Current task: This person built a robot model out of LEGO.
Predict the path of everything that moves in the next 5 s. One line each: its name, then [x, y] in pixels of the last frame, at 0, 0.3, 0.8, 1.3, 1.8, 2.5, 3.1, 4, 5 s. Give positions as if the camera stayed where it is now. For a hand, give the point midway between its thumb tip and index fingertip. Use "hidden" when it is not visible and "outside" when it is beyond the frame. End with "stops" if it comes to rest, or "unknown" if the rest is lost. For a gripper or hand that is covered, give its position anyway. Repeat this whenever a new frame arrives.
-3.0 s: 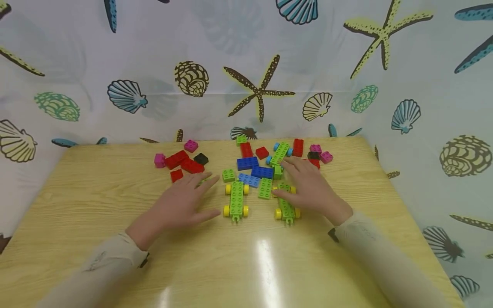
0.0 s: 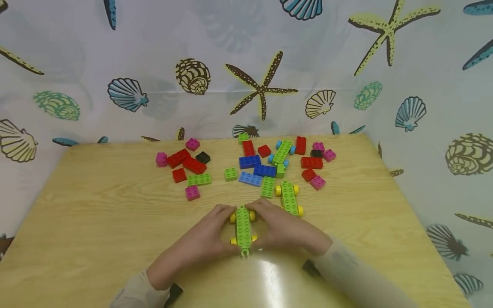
small pink square brick: [192, 192] [192, 192] [192, 192] [187, 191] [186, 191] [192, 194] [212, 198] [241, 218] [242, 218]
left hand: [229, 219] [230, 219] [220, 206] [192, 185] [184, 183] [186, 190] [205, 194] [230, 211] [230, 213]

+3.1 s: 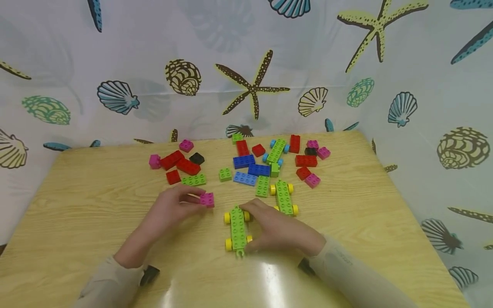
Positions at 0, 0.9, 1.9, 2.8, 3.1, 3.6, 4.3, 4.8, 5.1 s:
small pink square brick: [206, 199] [236, 218] stops
left hand: [199, 196] [225, 211] [224, 213] [225, 213] [225, 213] [225, 212] [215, 200] [192, 179] [187, 177]

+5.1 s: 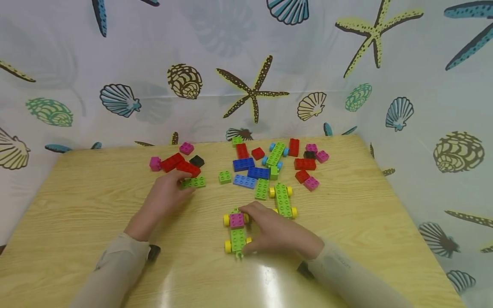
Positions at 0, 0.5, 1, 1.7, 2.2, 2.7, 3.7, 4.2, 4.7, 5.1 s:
flat green rectangular plate: [193, 183] [202, 190] [202, 191] [202, 191] [202, 191] [203, 192] [219, 202] [235, 217] stops
left hand: [187, 179] [188, 188] [191, 184] [192, 188] [193, 188] [194, 189] [208, 197] [223, 210] stops

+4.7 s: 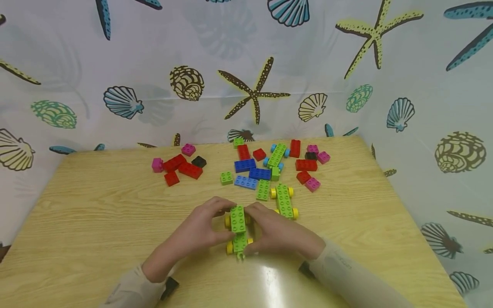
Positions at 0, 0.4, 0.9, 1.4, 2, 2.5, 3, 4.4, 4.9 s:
left hand: [225, 213] [225, 214] [225, 216] [226, 216] [225, 217] [225, 216] [225, 212] [169, 168] [172, 165]
right hand: [228, 222] [229, 222] [230, 215] [228, 212] [228, 214] [227, 213] [230, 217] stops

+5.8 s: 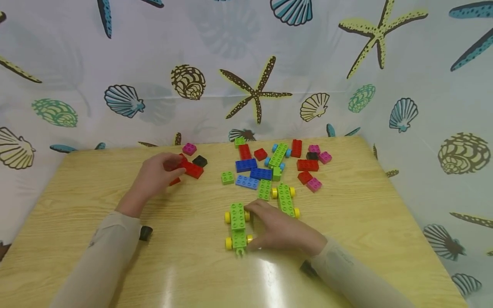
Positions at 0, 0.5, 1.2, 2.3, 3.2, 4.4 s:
small red square brick: [175, 181] [173, 177] [175, 179] [232, 201] [235, 205] [235, 206]
left hand: [178, 164] [168, 173] [171, 175] [219, 196] [223, 201] [224, 203]
right hand: [233, 218] [232, 218] [232, 218] [228, 208] [227, 206] [224, 208]

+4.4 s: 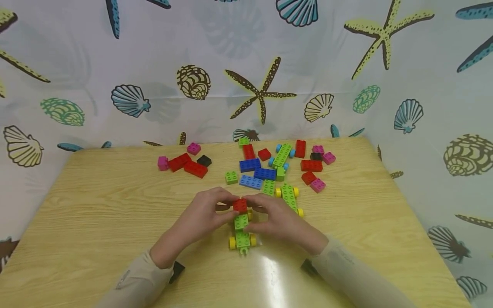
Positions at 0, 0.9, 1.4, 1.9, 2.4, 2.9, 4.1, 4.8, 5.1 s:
green toy car base with yellow wheels: [243, 235] [242, 236] [225, 231] [203, 226] [176, 217] [156, 207] stops
flat green rectangular plate: [241, 219] [241, 220] [225, 215] [202, 210] [174, 201] [152, 193] stops
small red square brick: [240, 205] [239, 206] [225, 202] [202, 197] [174, 188] [152, 180] stops
green toy car base with yellow wheels: [290, 200] [290, 200] [290, 200] [290, 200] [290, 200] hidden [290, 204] [286, 211] [282, 218]
left hand: [228, 202] [227, 203] [213, 198] [192, 193] [167, 185] [148, 176] [262, 194] [266, 202] [262, 210]
right hand: [228, 207] [229, 208] [241, 197] [258, 189] [271, 188] unknown

